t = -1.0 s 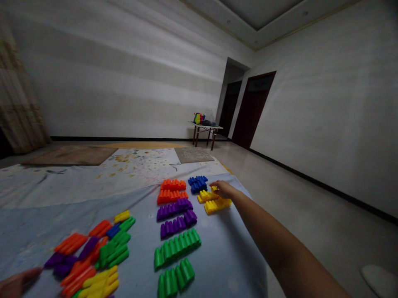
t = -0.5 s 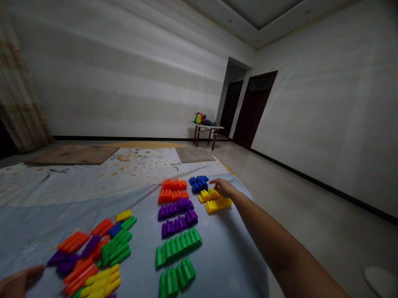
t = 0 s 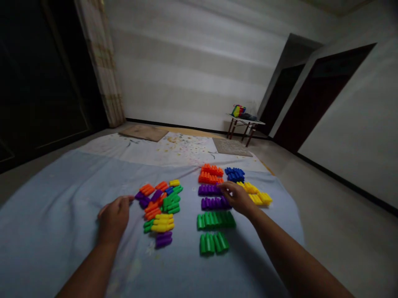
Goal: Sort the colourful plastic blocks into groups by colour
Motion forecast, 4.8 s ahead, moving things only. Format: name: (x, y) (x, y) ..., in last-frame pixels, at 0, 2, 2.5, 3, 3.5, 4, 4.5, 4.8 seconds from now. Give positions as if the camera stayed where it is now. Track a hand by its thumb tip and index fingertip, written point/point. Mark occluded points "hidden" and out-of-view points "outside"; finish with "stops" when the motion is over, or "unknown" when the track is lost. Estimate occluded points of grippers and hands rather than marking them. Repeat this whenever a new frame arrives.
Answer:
yellow plastic block: (164, 219) (254, 196) stops
right hand: (222, 191)/(215, 188) (252, 198)/(256, 191) (252, 198)/(255, 193) (245, 197)/(242, 201) (236, 208)/(244, 219) (238, 208)/(245, 221) (237, 207)/(242, 220) (236, 207)/(239, 197)

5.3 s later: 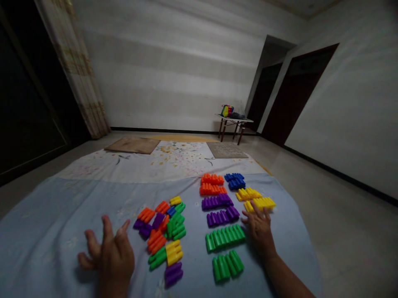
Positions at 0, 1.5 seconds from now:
left hand: (124, 234)/(126, 218) (127, 228)/(127, 239)

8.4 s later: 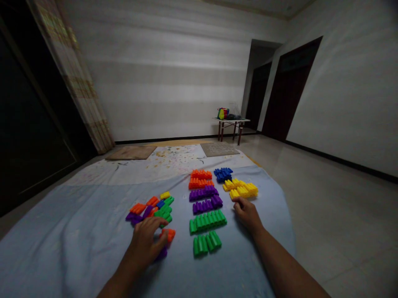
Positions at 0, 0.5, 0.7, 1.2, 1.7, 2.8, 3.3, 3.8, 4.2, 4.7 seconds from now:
orange plastic block: (168, 237) (169, 237) (170, 231) (184, 186) (207, 172) stops
left hand: (169, 231)/(168, 226) (175, 239)/(171, 236) (173, 234)/(172, 222) (184, 189)/(185, 181) (206, 174)/(206, 168) (208, 173)/(209, 168) (209, 167)/(206, 164) (165, 175)/(165, 177) (140, 208)/(140, 207) (143, 210)/(143, 205)
right hand: (237, 204)/(232, 201) (235, 203)/(231, 201) (230, 194)/(226, 193) (232, 194)/(227, 193) (227, 188)/(223, 187) (226, 192)/(221, 191) (226, 192)/(221, 191) (224, 193)/(220, 193) stops

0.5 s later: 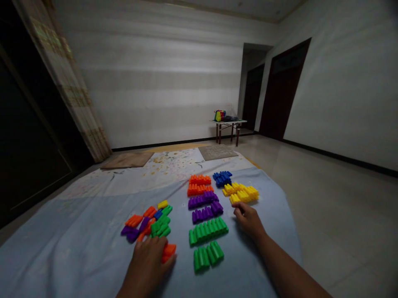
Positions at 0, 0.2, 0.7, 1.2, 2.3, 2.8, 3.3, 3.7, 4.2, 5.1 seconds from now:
orange plastic block: (168, 252) (169, 244) (182, 194) (206, 177) stops
orange plastic block: (134, 221) (134, 221) (134, 221) (134, 221) (134, 221) (134, 221) (134, 221) (134, 221) (139, 219) (159, 219)
left hand: (174, 255)/(169, 250) (172, 249)/(171, 235) (182, 198)/(183, 188) (204, 180)/(205, 173) (207, 178)/(207, 173) (208, 172)/(205, 169) (162, 184)/(162, 185) (136, 221)/(136, 220) (140, 223)/(139, 217) unknown
right hand: (237, 210)/(232, 208) (231, 200)/(226, 199) (232, 200)/(228, 199) (227, 194)/(223, 194) (226, 199)/(221, 198) (226, 199)/(221, 197) (224, 200)/(220, 200) stops

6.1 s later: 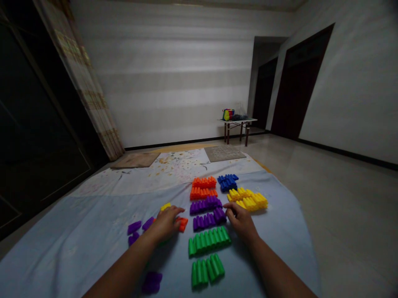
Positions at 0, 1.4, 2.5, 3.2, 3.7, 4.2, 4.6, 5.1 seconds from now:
orange plastic block: (182, 223) (182, 223) (182, 223) (182, 223) (182, 223) (169, 220) (177, 222) (176, 220)
left hand: (181, 221)/(185, 213) (194, 183)/(195, 174) (190, 177)/(189, 173) (142, 223)/(144, 219) (159, 223)/(159, 218) (165, 217)/(164, 227) (173, 213)/(170, 225) (151, 237)/(150, 238)

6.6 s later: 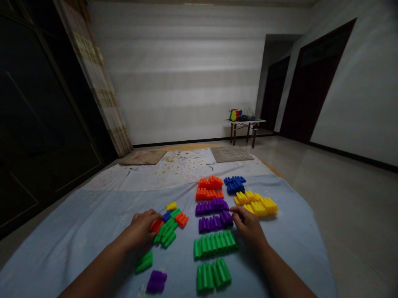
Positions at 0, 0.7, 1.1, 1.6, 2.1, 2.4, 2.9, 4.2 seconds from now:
orange plastic block: (181, 219) (181, 219) (181, 219) (181, 219) (181, 219) (181, 219) (183, 218) (206, 192)
orange plastic block: (156, 225) (200, 177) (204, 179) stops
left hand: (153, 233)/(164, 222) (201, 181)/(200, 174) (205, 181)/(204, 175) (191, 179)/(189, 175) (162, 210)/(163, 208) (170, 227)/(171, 222) (185, 222)/(185, 214) (209, 194)/(210, 188)

